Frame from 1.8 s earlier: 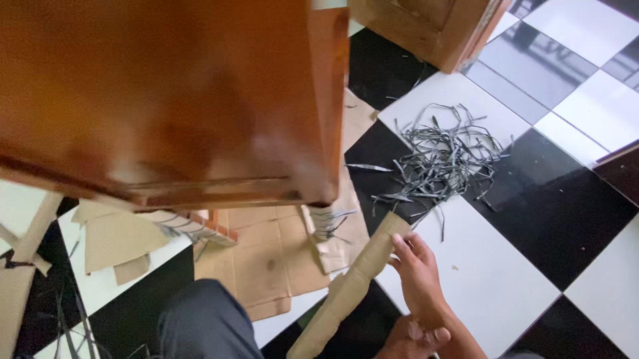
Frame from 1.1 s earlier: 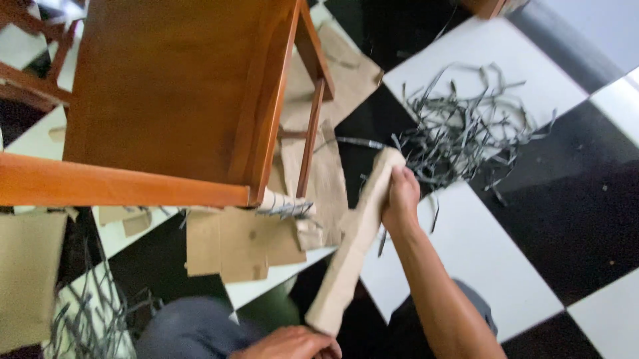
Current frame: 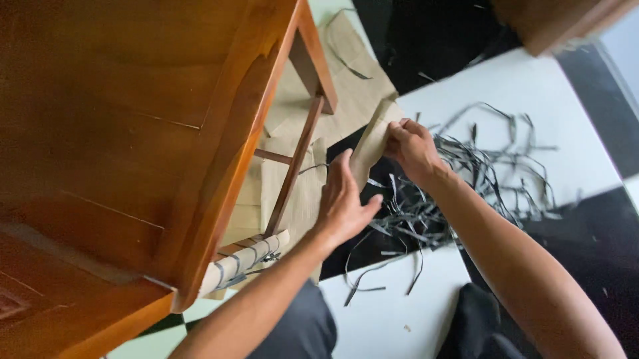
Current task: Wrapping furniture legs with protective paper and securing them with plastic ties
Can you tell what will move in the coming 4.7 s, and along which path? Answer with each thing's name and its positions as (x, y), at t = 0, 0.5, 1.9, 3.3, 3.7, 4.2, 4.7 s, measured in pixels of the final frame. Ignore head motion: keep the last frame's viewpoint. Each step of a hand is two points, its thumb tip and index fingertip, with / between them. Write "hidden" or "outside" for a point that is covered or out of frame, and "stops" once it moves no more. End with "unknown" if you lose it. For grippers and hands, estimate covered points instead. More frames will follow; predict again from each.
long folded brown cardboard strip: (367, 152) (335, 149) (316, 167) (313, 169) (315, 166) (317, 165) (318, 156)
gray plastic tie: (371, 182) (371, 182) (371, 182) (371, 182) (371, 182) (371, 182) (366, 163)
left hand: (377, 198)/(351, 149) (331, 182)/(311, 162) (313, 193)/(301, 179) (304, 207)/(296, 210) (302, 203)/(299, 197) (310, 197)/(302, 201) (309, 195)/(299, 195)
right hand: (394, 120)/(394, 126) (348, 112)/(355, 114) (346, 122)/(348, 123) (329, 118)/(322, 113) (333, 116)/(324, 113) (339, 113)/(315, 107) (367, 164)/(367, 162)

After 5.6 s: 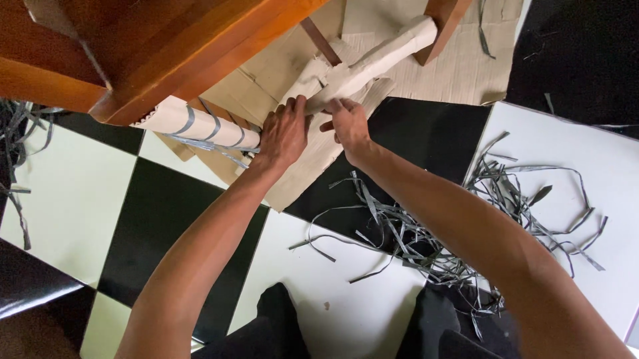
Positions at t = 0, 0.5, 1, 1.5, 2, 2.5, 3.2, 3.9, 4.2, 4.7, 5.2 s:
long folded brown cardboard strip: (344, 83) (344, 82) (343, 79) (342, 78) (349, 69) (341, 69) stops
gray plastic tie: (332, 112) (328, 97) (318, 85) (316, 88) (322, 97) (318, 86) (320, 86) (326, 75) (325, 69) (325, 72) (322, 74)
left hand: (309, 116)/(301, 104) (313, 89)/(312, 97) (317, 87)/(312, 87) (319, 90)/(323, 84) (322, 101)/(323, 99) (323, 92)/(324, 85) (321, 84)/(317, 83) (338, 90)/(334, 87) (337, 81)/(329, 81) (325, 91)/(317, 71) (327, 83)/(322, 81)
right hand: (329, 101)/(324, 107) (326, 92)/(325, 109) (319, 91)/(321, 112) (329, 101)/(325, 115) (329, 96)/(328, 92) (333, 73)/(326, 70) (328, 93)/(331, 94) (332, 94)/(326, 92) (332, 94)/(327, 99) (327, 88)/(327, 98) (332, 80)/(326, 88)

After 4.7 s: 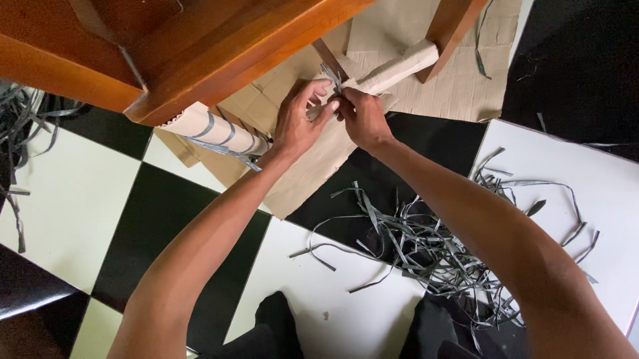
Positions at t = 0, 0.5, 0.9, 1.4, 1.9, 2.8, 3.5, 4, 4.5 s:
gray plastic tie: (336, 87) (333, 89) (334, 99) (332, 103) (324, 102) (331, 110) (340, 112) (339, 105) (338, 94)
left hand: (336, 104)/(329, 86) (338, 97)/(333, 95) (349, 103)/(349, 101) (314, 128)/(315, 108) (310, 126)/(318, 92) (327, 119)/(327, 117) (328, 99)/(329, 101) (343, 103)/(342, 107) (337, 93)/(337, 90)
right hand: (337, 102)/(337, 111) (342, 94)/(336, 102) (340, 101)/(334, 106) (337, 96)/(334, 107) (337, 102)/(334, 109) (338, 101)/(338, 110) (342, 107)/(348, 101) stops

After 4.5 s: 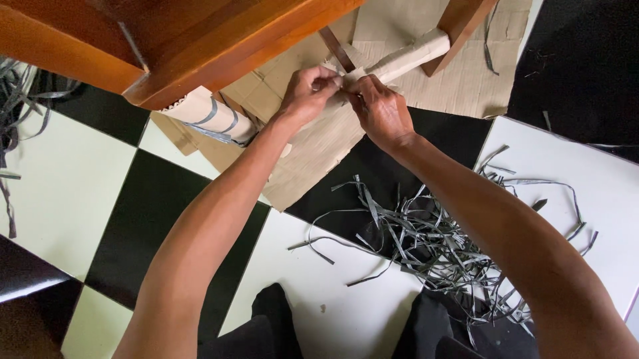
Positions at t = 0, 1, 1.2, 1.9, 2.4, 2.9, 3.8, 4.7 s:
left hand: (339, 84)/(339, 81) (318, 69)/(313, 72) (330, 83)/(329, 78) (334, 86)/(335, 83) (330, 83)/(329, 84) (343, 92)/(344, 90) (336, 99)/(335, 91) (333, 96)/(333, 89)
right hand: (348, 92)/(354, 93) (360, 132)/(361, 132) (366, 128)/(368, 138) (354, 98)/(348, 104) (352, 110)/(348, 118) (344, 104)/(351, 106) (351, 87)/(356, 85) (347, 95)/(343, 90)

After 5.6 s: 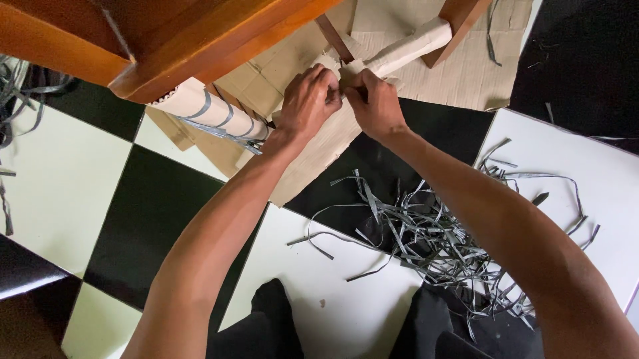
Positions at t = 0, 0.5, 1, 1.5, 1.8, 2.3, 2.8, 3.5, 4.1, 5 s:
long folded brown cardboard strip: (354, 72) (354, 72) (356, 68) (362, 64) (358, 61) (357, 62) (359, 62) (368, 70) (369, 74) (367, 67)
gray plastic tie: (340, 92) (340, 93) (353, 85) stops
gray plastic tie: hidden hidden hidden hidden (402, 182) (364, 149) (363, 145) (344, 120) (330, 111) (322, 112)
left hand: (331, 90)/(331, 88) (322, 89)/(321, 83) (325, 90)/(327, 75) (324, 90)/(329, 72) (329, 92)/(334, 81) (371, 137)/(368, 140) (330, 97)/(318, 77) (320, 110)/(317, 103) (331, 97)/(325, 107) (318, 100)/(318, 97)
right hand: (349, 91)/(354, 93) (364, 108)/(363, 105) (426, 125)/(427, 125) (402, 182)/(403, 176) (392, 175)/(401, 175) (361, 124)/(366, 116) (367, 137)/(357, 147) (339, 115)/(329, 118) (327, 94)/(321, 111) (332, 135)/(341, 145)

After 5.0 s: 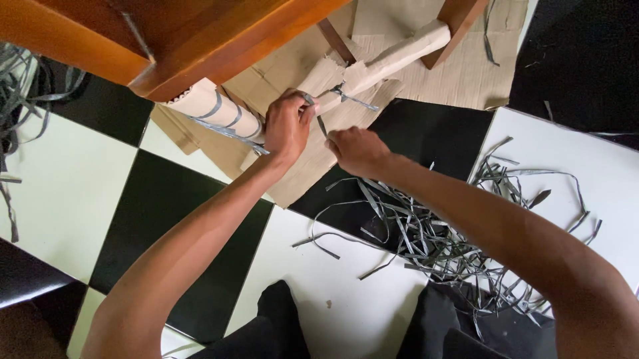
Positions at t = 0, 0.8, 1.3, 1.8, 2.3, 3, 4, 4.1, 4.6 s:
gray plastic tie: (319, 120) (316, 96) (312, 102) (323, 113) (317, 107) (323, 112) (323, 105) (321, 107) (325, 103)
left hand: (316, 108)/(316, 105) (309, 120)/(317, 96) (313, 107)/(311, 112) (310, 108)/(314, 107) (310, 106)/(312, 106) (311, 116)/(311, 118) (318, 92)/(326, 82) (316, 107)/(326, 102) (325, 95)/(310, 111)
right hand: (330, 142)/(338, 153) (305, 75)/(305, 80) (328, 109)/(321, 109) (343, 121)/(339, 124) (324, 119)/(326, 113) (325, 125)/(326, 128) (323, 114)/(322, 123) (321, 112)/(322, 119) (324, 115)/(329, 111)

